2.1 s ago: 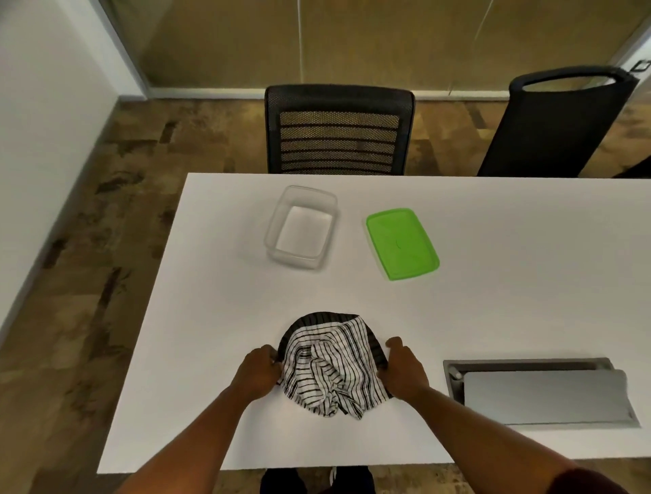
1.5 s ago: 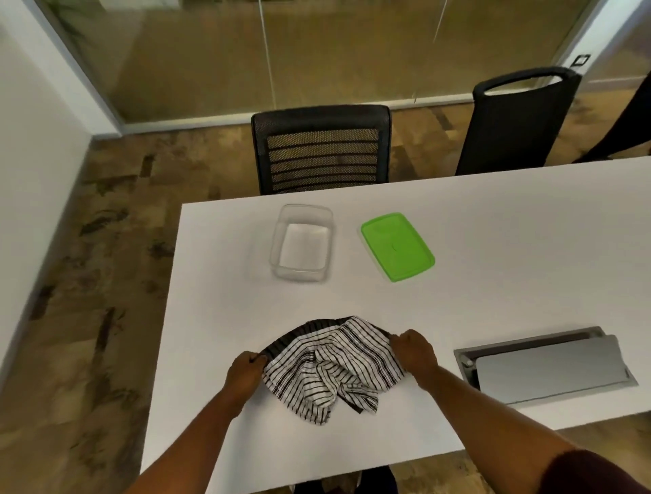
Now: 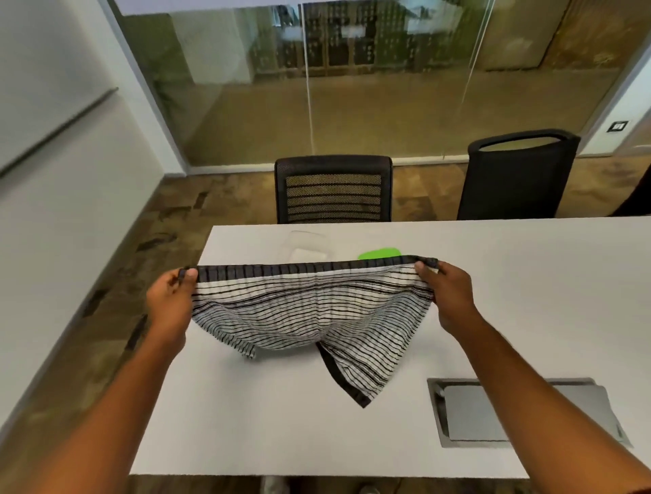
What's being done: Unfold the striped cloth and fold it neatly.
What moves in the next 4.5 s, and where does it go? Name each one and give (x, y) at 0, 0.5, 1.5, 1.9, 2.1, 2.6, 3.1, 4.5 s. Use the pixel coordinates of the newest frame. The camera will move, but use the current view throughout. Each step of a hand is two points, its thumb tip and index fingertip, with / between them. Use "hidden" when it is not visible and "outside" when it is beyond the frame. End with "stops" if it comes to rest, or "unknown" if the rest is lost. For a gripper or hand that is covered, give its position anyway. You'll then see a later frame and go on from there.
black and white striped cloth: (317, 311) (317, 321) (314, 385) (318, 390) (318, 392) (320, 394) (322, 394) (324, 386)
left hand: (192, 271)/(196, 270) (157, 289)/(171, 285) (217, 356)/(218, 350) (227, 402)/(229, 395) (221, 411)/(224, 405) (226, 442)/(212, 444) (218, 451)/(215, 463) (227, 349)/(227, 352)
right hand: (416, 266)/(415, 262) (454, 276)/(444, 264) (400, 336)/(397, 333) (403, 366)/(399, 363) (403, 367)/(399, 368) (396, 392)/(407, 392) (401, 420)/(406, 431) (393, 338)/(396, 343)

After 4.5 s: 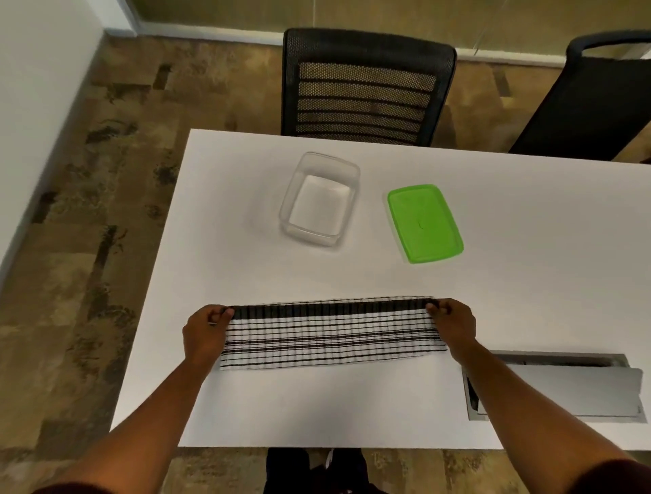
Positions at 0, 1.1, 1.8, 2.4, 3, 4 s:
black and white striped cloth: (332, 332) (330, 341) (330, 341) (330, 341) (330, 343) (325, 348)
left hand: (230, 310)/(230, 313) (288, 342)/(287, 313) (278, 354)/(262, 316) (235, 358)/(218, 337) (235, 356)/(227, 361) (223, 363)/(222, 365)
right hand: (429, 306)/(431, 310) (340, 338)/(346, 305) (396, 343)/(413, 312) (417, 351)/(441, 335) (423, 352)/(427, 355) (423, 361)/(426, 361)

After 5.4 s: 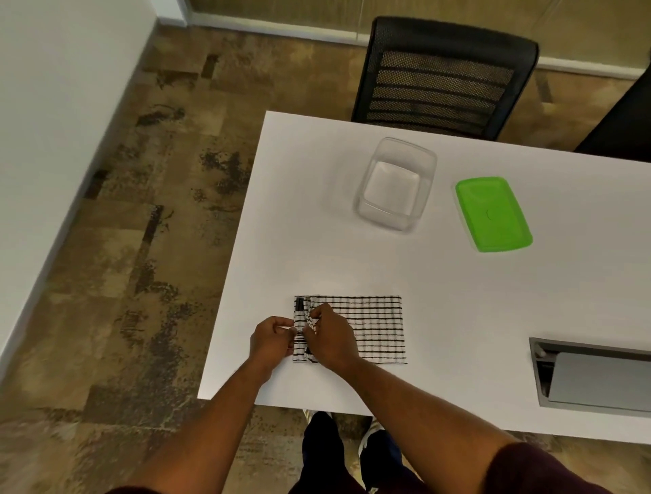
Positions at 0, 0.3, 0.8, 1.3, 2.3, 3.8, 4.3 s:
black and white striped cloth: (358, 328) (355, 328) (358, 327) (341, 327) (382, 327) (377, 323) (375, 323)
left hand: (290, 329)/(293, 325) (285, 329)/(293, 327) (289, 333)/(299, 331) (333, 324)/(335, 297) (368, 337)/(364, 302) (374, 345)/(361, 307) (372, 356)/(347, 303)
right hand: (305, 326)/(313, 315) (297, 333)/(306, 314) (312, 323)/(312, 302) (338, 331)/(341, 301) (422, 326)/(444, 308) (373, 322)/(377, 301) (354, 338)/(362, 313)

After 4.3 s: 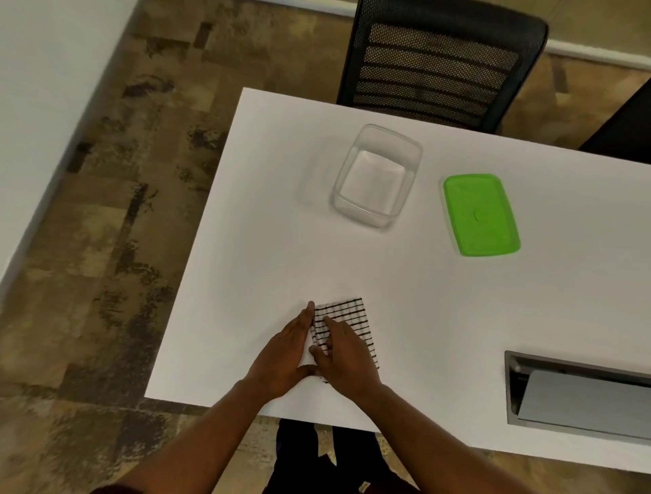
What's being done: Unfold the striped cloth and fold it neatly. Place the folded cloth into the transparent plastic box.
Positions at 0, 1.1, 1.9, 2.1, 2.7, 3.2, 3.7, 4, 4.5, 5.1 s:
black and white striped cloth: (340, 328) (338, 339) (338, 339) (342, 338) (363, 329) (373, 284) (377, 182) (378, 169) stops
left hand: (329, 365)/(309, 306) (325, 349)/(323, 310) (317, 356)/(297, 331) (322, 348)/(302, 332) (345, 317)/(343, 322) (358, 269)/(362, 274) (355, 157)/(357, 157) (361, 151)/(365, 155) (377, 162)/(368, 152) (365, 191)/(371, 169)
right hand: (314, 345)/(326, 317) (349, 334)/(349, 306) (371, 336)/(381, 319) (367, 340)/(377, 325) (379, 323)/(372, 318) (394, 280)/(387, 270) (401, 187)/(399, 179) (394, 177)/(398, 172) (371, 178)/(390, 167) (375, 190)/(380, 168)

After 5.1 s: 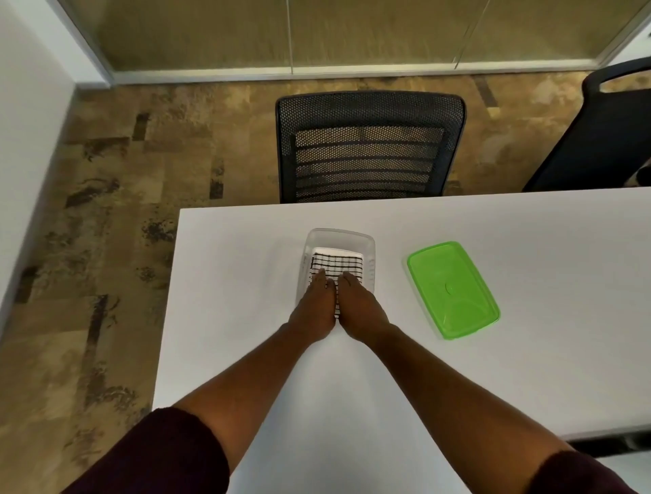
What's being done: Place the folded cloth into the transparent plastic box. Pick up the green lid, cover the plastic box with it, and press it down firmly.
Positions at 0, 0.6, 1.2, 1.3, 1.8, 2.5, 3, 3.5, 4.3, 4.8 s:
black and white striped cloth: (336, 278) (335, 288) (340, 317) (344, 338) (363, 411) (372, 417) stops
transparent plastic box: (337, 277) (336, 281) (340, 313) (342, 331) (363, 401) (370, 418) stops
green plastic lid: (453, 289) (453, 289) (453, 289) (453, 289) (453, 289) (453, 289) (448, 290) (445, 291) (402, 346) (381, 409)
left hand: (329, 305)/(330, 276) (307, 323)/(293, 330) (296, 335)/(308, 324) (292, 341)/(308, 336) (310, 405)/(322, 387) (332, 360)/(319, 340) (418, 307)/(410, 309) (438, 297)/(432, 306) (345, 320)/(371, 336) (330, 393)/(322, 372)
right hand: (340, 303)/(339, 275) (370, 270)/(358, 235) (387, 304)/(399, 282) (392, 325)/(401, 306) (426, 410)/(428, 396) (449, 373)/(454, 365) (482, 306)/(493, 291) (483, 305)/(491, 286) (486, 377)/(473, 368) (438, 458)/(452, 394)

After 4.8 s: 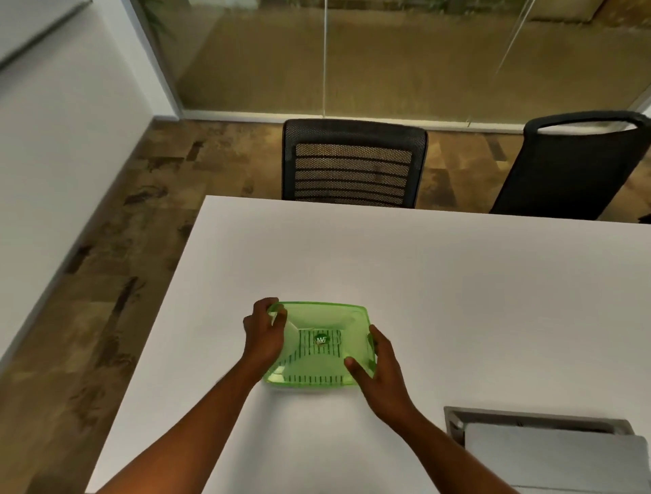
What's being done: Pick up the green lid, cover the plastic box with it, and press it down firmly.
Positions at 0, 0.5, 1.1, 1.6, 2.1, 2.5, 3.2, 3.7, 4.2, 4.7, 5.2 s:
green plastic lid: (320, 343) (312, 353) (309, 352) (310, 352) (312, 353) (312, 353) (315, 354) (313, 352) stops
left hand: (278, 312)/(277, 299) (276, 328)/(273, 313) (274, 327)/(273, 312) (273, 327)/(274, 313) (276, 326)/(277, 315) (277, 312)/(278, 318) (285, 307)/(287, 317) (262, 334)/(264, 346) (261, 342)/(264, 355) (272, 341)/(259, 337) (306, 391)/(305, 310)
right hand: (345, 361)/(370, 327) (340, 364)/(362, 339) (347, 345)/(359, 337) (358, 324)/(356, 334) (363, 330)/(358, 331) (362, 321)/(361, 328) (352, 304)/(353, 322) (368, 332)/(363, 358) (371, 340)/(359, 360) (364, 334)/(371, 336) (312, 394)/(316, 311)

